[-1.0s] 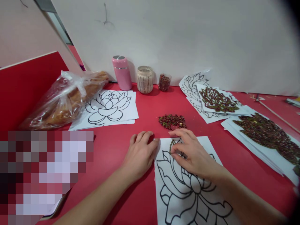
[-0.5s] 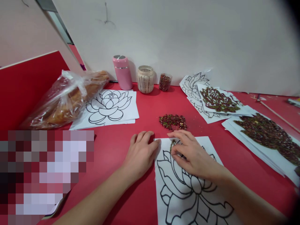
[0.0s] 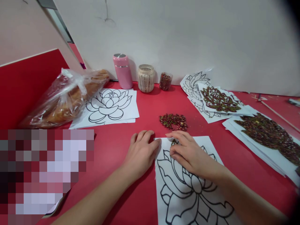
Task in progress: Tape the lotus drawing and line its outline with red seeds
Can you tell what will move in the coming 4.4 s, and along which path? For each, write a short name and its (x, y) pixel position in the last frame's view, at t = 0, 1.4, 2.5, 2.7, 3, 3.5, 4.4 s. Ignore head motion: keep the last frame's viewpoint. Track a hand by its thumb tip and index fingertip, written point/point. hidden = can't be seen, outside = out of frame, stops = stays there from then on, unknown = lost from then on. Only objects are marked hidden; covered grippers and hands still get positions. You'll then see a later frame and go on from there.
small red seed: hidden (174, 153) (178, 149) (182, 149) (171, 152) (170, 153) (175, 147)
right hand: (175, 153)/(174, 157) (178, 154)/(177, 156) (181, 153)/(179, 151) (185, 152)/(182, 148) (176, 153)/(171, 154) (173, 152)/(172, 155) (179, 149)/(177, 152)

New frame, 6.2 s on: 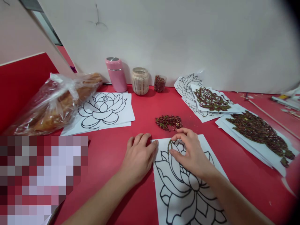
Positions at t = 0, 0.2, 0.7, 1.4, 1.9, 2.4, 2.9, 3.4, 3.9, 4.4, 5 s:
left hand: (155, 148)/(158, 144) (155, 148)/(158, 144) (156, 148)/(158, 144) (154, 148)/(156, 146) (153, 147)/(155, 143) (151, 146)/(152, 142) (148, 144)/(146, 152) (149, 144)/(150, 146) (152, 148)/(158, 142) (148, 149)/(152, 146) (147, 151)/(150, 149)
right hand: (174, 150)/(173, 141) (172, 151)/(171, 138) (179, 142)/(178, 130) (218, 169)/(212, 156) (222, 169)/(219, 153) (223, 169)/(221, 155) (224, 166)/(220, 154) (188, 121)/(186, 117) (184, 125)/(180, 122) (180, 128)/(178, 129) (178, 128)/(179, 130)

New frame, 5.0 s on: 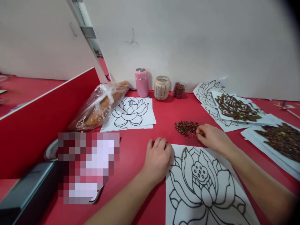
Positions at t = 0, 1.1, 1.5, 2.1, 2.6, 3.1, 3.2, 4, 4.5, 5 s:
small red seed: (197, 133) (205, 141) (205, 151) (218, 145) (197, 156) (188, 157) (188, 156) (188, 157) hidden hidden
left hand: (169, 152)/(170, 150) (168, 153)/(170, 150) (167, 150)/(170, 148) (170, 148)/(171, 148) (171, 147)/(172, 145) (177, 151)/(180, 153) stops
right hand: (199, 134)/(199, 136) (208, 142)/(208, 144) (210, 154)/(208, 153) (224, 148)/(223, 146) (202, 159)/(199, 159) (193, 159)/(190, 159) (193, 159)/(190, 159) (191, 159)/(189, 159) (192, 159)/(192, 157) (190, 157)/(190, 151)

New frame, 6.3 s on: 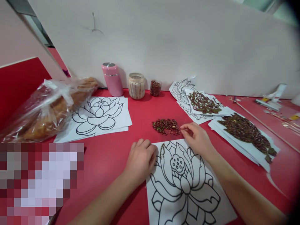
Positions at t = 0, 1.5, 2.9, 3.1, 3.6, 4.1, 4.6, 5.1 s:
pinch of red seeds: (180, 129) (183, 126) (166, 157) stops
right hand: (184, 132)/(181, 130) (183, 126)/(182, 126) (169, 160)/(163, 150) (168, 161)/(162, 150) (167, 160)/(163, 150) (167, 160)/(163, 150) (178, 144)/(173, 141) (191, 136)/(188, 131)

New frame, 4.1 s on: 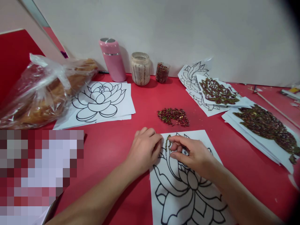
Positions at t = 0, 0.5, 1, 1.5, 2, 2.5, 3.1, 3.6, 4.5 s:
pinch of red seeds: (171, 150) (171, 151) (171, 151) (172, 150) (173, 150) (174, 150) (176, 145) (178, 141) (171, 149)
right hand: (173, 153)/(168, 142) (187, 136)/(180, 133) (204, 127)/(200, 122) (222, 128)/(218, 125) (178, 152)/(175, 154) (178, 151)/(177, 154) (211, 123)/(211, 126) (182, 141)/(180, 143) (176, 152)/(174, 153)

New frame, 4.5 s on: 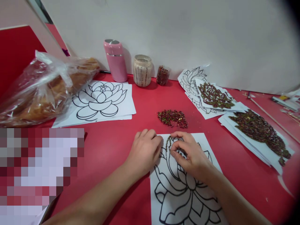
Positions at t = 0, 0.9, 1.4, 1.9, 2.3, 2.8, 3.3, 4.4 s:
right hand: (175, 152)/(173, 154) (176, 149)/(176, 147) (191, 133)/(189, 132) (219, 123)/(220, 119) (178, 150)/(172, 135) (173, 150)/(169, 134) (172, 149)/(169, 133) (214, 154)/(208, 139)

